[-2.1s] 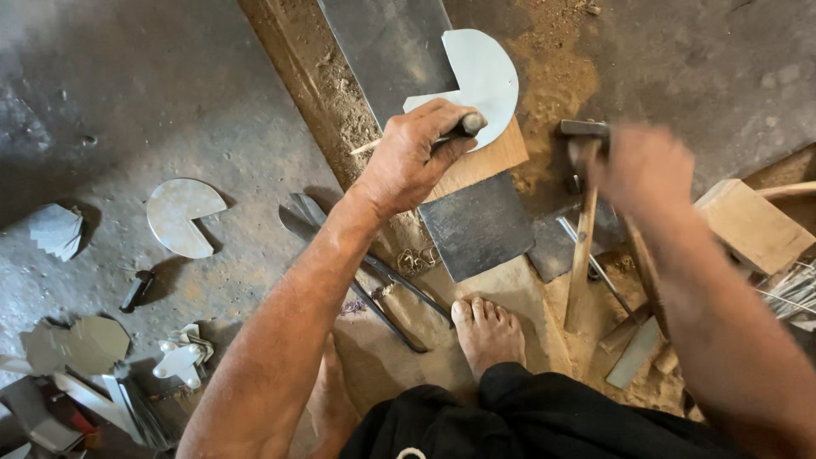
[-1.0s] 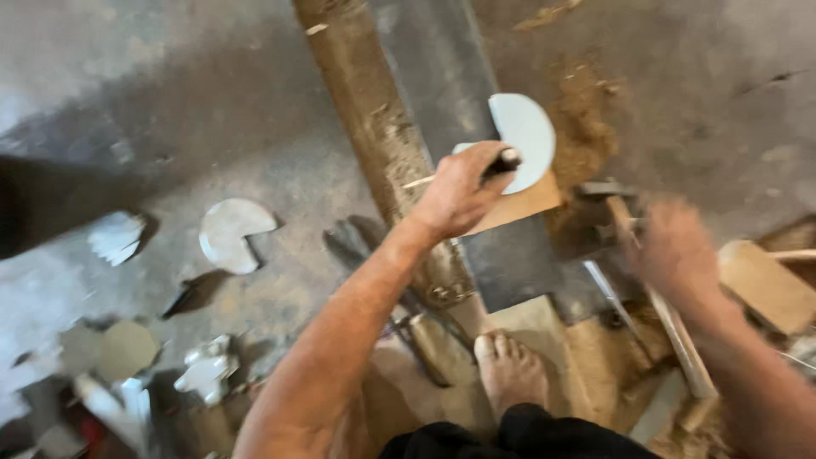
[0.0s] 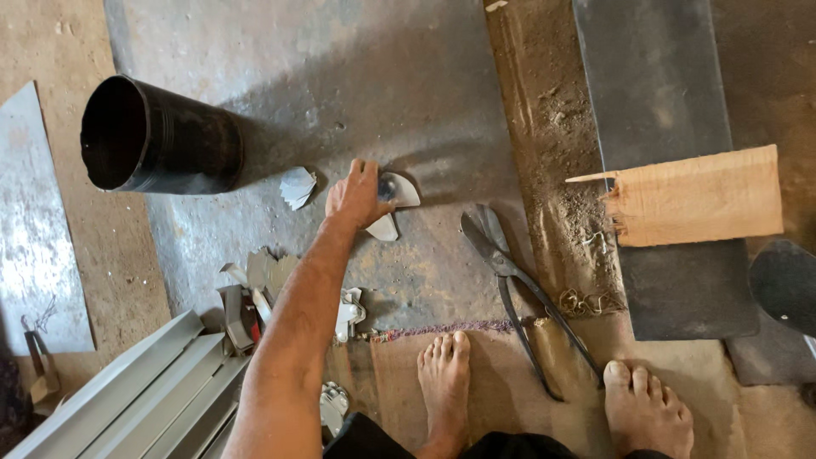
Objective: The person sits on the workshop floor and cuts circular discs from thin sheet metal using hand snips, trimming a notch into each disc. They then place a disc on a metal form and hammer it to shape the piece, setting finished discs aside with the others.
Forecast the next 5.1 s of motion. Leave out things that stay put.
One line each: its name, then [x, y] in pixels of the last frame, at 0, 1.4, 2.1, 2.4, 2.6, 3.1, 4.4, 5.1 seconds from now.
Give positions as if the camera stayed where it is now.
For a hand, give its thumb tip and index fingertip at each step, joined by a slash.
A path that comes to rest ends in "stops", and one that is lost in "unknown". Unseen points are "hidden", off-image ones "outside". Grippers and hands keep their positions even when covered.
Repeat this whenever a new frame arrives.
notched sheet metal disc: [784, 283] [676, 360] [729, 387] [787, 348] [799, 348] [779, 361] [711, 315] [727, 325]
notched sheet metal disc: [389, 201] [619, 358] [655, 384] hidden hidden hidden hidden hidden
left hand: [396, 208]/[377, 169] [642, 318]/[706, 361] [707, 364]/[718, 348] [670, 355]/[711, 329] [686, 360]/[727, 349] [680, 356]/[711, 346] [643, 334]/[630, 243] [639, 333]/[643, 243]
right hand: [615, 383]/[625, 369] [735, 349]/[733, 337] [784, 362]/[779, 345] [800, 327]/[803, 316] [790, 349]/[810, 321] [768, 361]/[775, 319] [725, 349]/[762, 274] [743, 317]/[770, 272]

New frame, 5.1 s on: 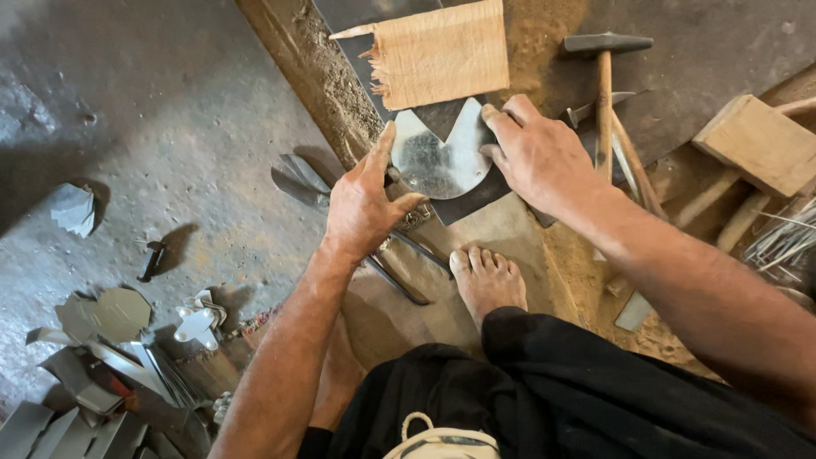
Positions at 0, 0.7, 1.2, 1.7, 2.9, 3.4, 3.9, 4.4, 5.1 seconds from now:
notched sheet metal disc: [442, 161] [458, 168] [442, 171] [427, 174] stops
slim pointed metal punch: hidden [443, 146] hidden hidden [418, 148] [345, 162] [377, 177] [367, 183] [394, 197]
wooden-handled steel hammer: [604, 112] [604, 112] hidden hidden [538, 221] [515, 210] [508, 205] [499, 204] [505, 190]
left hand: [424, 203]/[389, 120] [463, 164]/[468, 141] unknown
right hand: [488, 157]/[494, 112] [509, 135]/[516, 99] unknown

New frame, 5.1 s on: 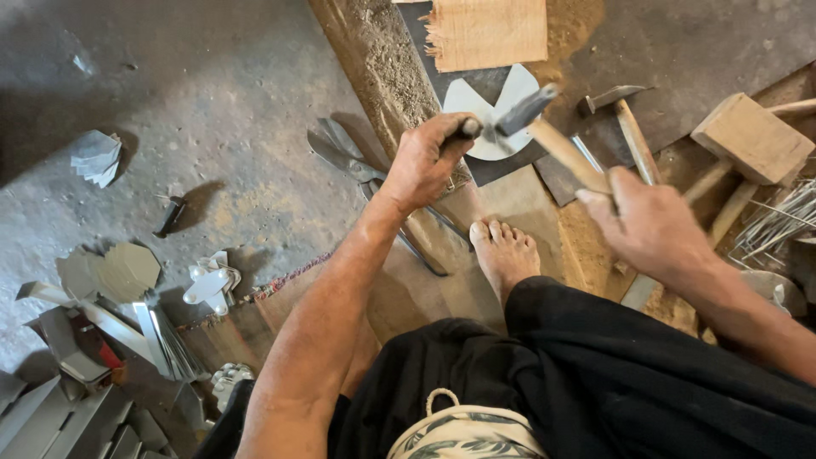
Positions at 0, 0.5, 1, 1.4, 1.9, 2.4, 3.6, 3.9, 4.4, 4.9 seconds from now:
notched sheet metal disc: [492, 120] [492, 120] [492, 120] [492, 120] [492, 120] [492, 120] [508, 106] [514, 113] [654, 74] [649, 93]
slim pointed metal punch: [468, 129] [469, 127] [404, 130] [388, 136] [368, 143] [348, 151] [434, 127] [436, 123] [439, 116] [441, 108]
wooden-handled steel hammer: [561, 147] [604, 139] [674, 125] outside stops
large black metal snips: [363, 173] [363, 173] [363, 173] [363, 173] [392, 171] outside hidden hidden hidden hidden
left hand: [471, 142]/[474, 125] [469, 139]/[472, 122] [428, 113]/[409, 135] [387, 149]/[345, 169] [328, 167]/[340, 197] [363, 95]/[368, 110] [461, 126]/[449, 116] [489, 163]/[460, 124] [497, 118]/[505, 64] [470, 124]/[444, 91]
right hand: [596, 201]/[615, 215] [608, 202]/[611, 210] [630, 136]/[634, 124] [429, 228]/[443, 190] [423, 225]/[409, 183] [648, 432]/[708, 436] [559, 104]/[561, 85] [559, 103]/[562, 98] [680, 102]/[677, 88] [675, 125]/[676, 113]

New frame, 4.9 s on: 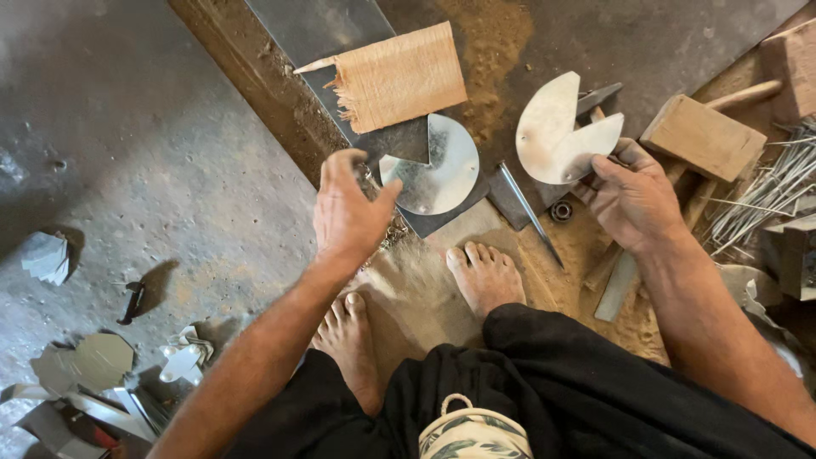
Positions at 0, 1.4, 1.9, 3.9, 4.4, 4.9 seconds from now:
notched sheet metal disc: [561, 136] [357, 193] [242, 180] [435, 116] [439, 113] [443, 110]
slim pointed metal punch: [365, 173] [306, 220] [193, 220] hidden hidden hidden
thick black bolt-shaped punch: [133, 301] [133, 301] [133, 301] [133, 301] [133, 301] [140, 286]
broken light wooden board: [399, 78] [399, 78] [370, 95] [382, 88] stops
left hand: [396, 184]/[363, 156] [332, 213]/[329, 196] [225, 208]/[208, 174] [182, 395]/[185, 380] [333, 329]/[325, 311] [157, 279]/[144, 271]
right hand: [599, 155]/[599, 142] [400, 170]/[398, 161] [404, 121]/[383, 35] [471, 135]/[472, 128] unknown

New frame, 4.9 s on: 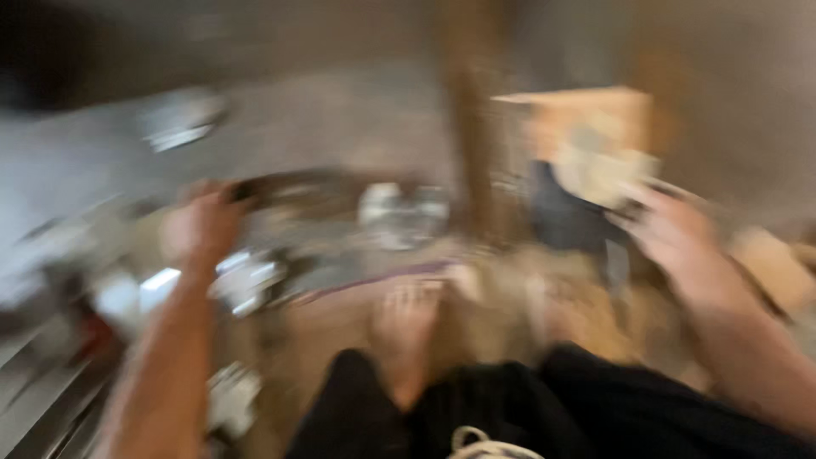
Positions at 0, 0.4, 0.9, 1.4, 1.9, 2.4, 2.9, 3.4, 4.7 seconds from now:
notched sheet metal disc: [599, 168] [588, 174] [616, 187] [615, 185] [614, 172] stops
thick black bolt-shaped punch: [242, 191] [270, 171] [628, 165] [598, 178] [615, 189] [614, 198] [612, 198] [610, 187] [612, 200]
wooden-handled steel hammer: [746, 263] [746, 263] [746, 263] [746, 263] [742, 277] [711, 277] [731, 276] outside outside
left hand: [262, 192]/[248, 180] [269, 154]/[271, 163] [647, 178]/[647, 168] [608, 194]/[609, 183] [618, 206]/[615, 192] [617, 210]/[619, 198] [620, 212]/[620, 198] [615, 206]/[617, 192] [622, 210]/[625, 196]
right hand: [642, 187]/[633, 184] [624, 193]/[621, 199] [632, 188]/[626, 198] [632, 183]/[623, 189] [733, 285]/[751, 279] [698, 279]/[698, 295] [762, 326]/[757, 338] [799, 319]/[798, 342] outside

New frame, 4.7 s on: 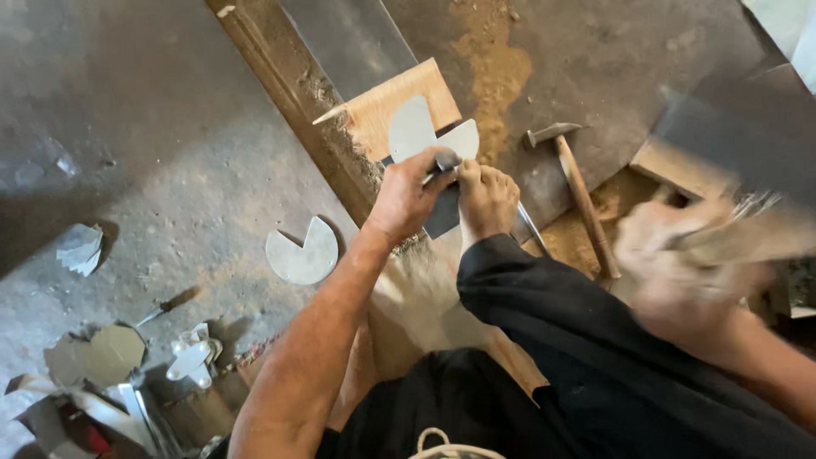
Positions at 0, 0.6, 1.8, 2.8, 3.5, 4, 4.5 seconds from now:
notched sheet metal disc: [427, 138] [427, 138] [427, 146] [440, 139] [447, 136] stops
thick black bolt-shaped punch: [442, 164] [417, 129] [369, 119] [343, 161] [422, 154] [440, 155] [441, 157]
wooden-handled steel hammer: [746, 210] [546, 184] [564, 186] stops
left hand: [454, 171]/[451, 156] [430, 136]/[428, 126] [392, 128]/[377, 106] [332, 127]/[347, 134] [438, 163]/[439, 148] [451, 171]/[446, 150] [450, 172]/[447, 156]
right hand: [621, 231]/[620, 232] [570, 235]/[588, 220] [465, 121]/[459, 132] [467, 150]/[462, 150] [469, 157]/[467, 158] [577, 200]/[597, 192] [569, 228]/[590, 241]

